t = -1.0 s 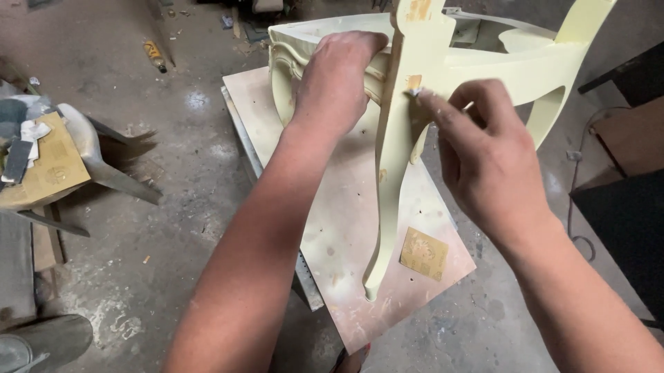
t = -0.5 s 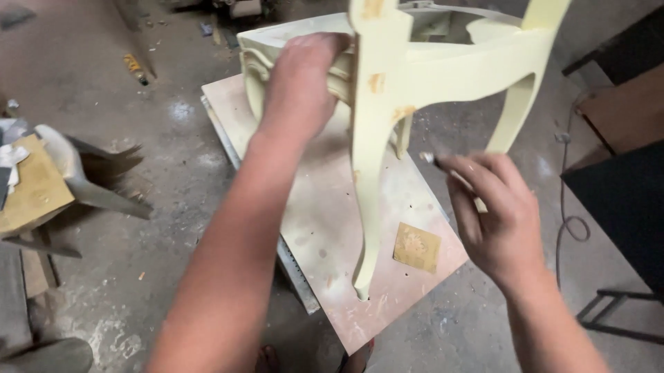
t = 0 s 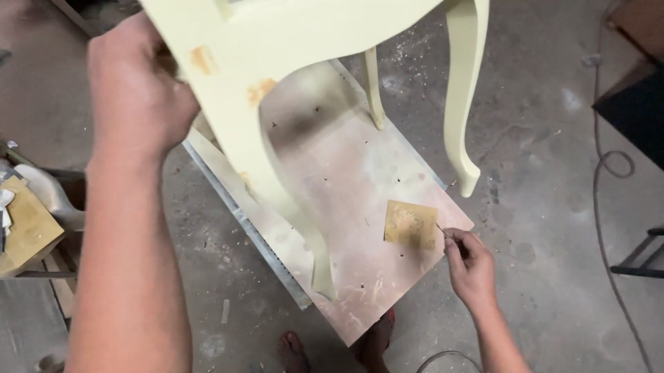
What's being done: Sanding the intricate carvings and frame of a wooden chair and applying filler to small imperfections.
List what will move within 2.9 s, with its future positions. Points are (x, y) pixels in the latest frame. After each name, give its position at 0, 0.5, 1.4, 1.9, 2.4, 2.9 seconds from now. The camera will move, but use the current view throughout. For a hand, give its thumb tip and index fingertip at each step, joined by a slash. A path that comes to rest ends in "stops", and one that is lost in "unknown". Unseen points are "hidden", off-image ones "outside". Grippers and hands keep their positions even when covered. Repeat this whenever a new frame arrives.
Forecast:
pale yellow wooden chair: (311, 31) (305, 42) (322, 84) (327, 91) (325, 91) (306, 71)
small filler applicator blade: (441, 230) (377, 75) (402, 97) (394, 124) (368, 141) (437, 255)
left hand: (213, 48)/(208, 43) (193, 59)/(190, 61) (220, 101)/(203, 89) (209, 111)/(210, 96) (203, 114)/(198, 91) (156, 56)/(172, 38)
right hand: (450, 241)/(444, 234) (368, 92)/(387, 71) (402, 141)/(403, 103) (399, 166)/(397, 127) (368, 154)/(371, 140) (441, 257)/(437, 249)

